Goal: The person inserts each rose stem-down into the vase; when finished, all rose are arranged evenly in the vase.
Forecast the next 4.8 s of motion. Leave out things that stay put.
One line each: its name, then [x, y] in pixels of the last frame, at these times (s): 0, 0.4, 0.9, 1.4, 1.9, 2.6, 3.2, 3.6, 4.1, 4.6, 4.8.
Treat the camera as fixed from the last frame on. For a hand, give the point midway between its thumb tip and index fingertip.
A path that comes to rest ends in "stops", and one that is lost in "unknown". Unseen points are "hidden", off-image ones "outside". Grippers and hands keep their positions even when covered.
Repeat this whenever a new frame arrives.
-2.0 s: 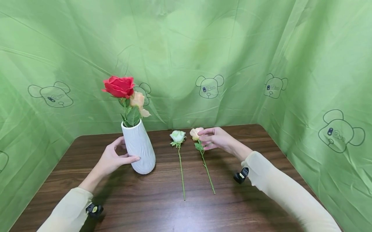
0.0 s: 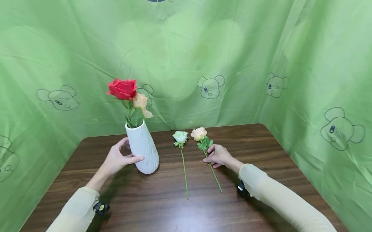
peach rose with leafy stem: [207, 157] [207, 158] [208, 158] [210, 157] [211, 153] [211, 146] [211, 137] [211, 133] [211, 132] [209, 124] [208, 119]
right hand: [206, 158] [206, 158] [206, 159] [209, 156] [209, 153] [210, 148] [210, 142] [210, 137] [206, 136] [202, 127] [202, 122]

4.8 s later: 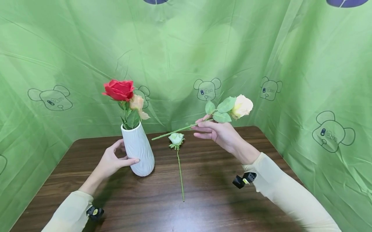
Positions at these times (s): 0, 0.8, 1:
peach rose with leafy stem: [205, 121] [200, 108] [197, 105]
right hand: [199, 124] [194, 108] [190, 105]

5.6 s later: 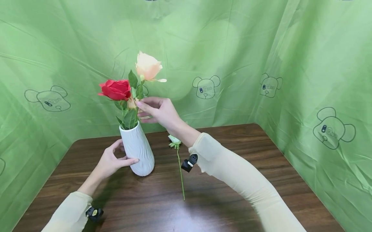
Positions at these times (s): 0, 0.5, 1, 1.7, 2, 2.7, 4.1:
peach rose with leafy stem: [138, 95] [141, 113] stops
right hand: [135, 103] [137, 122] [164, 140] [177, 154] stops

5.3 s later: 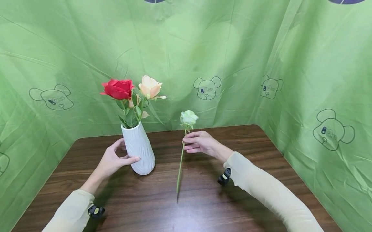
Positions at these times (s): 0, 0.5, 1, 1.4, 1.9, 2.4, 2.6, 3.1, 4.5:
pale green rose: [183, 148] [184, 136] [186, 130] [187, 126] [184, 123] [182, 121] [182, 113] [182, 105] [171, 98]
right hand: [183, 140] [186, 132] [189, 127] [189, 121] [186, 118] [184, 117] [183, 112] [186, 104] [173, 97]

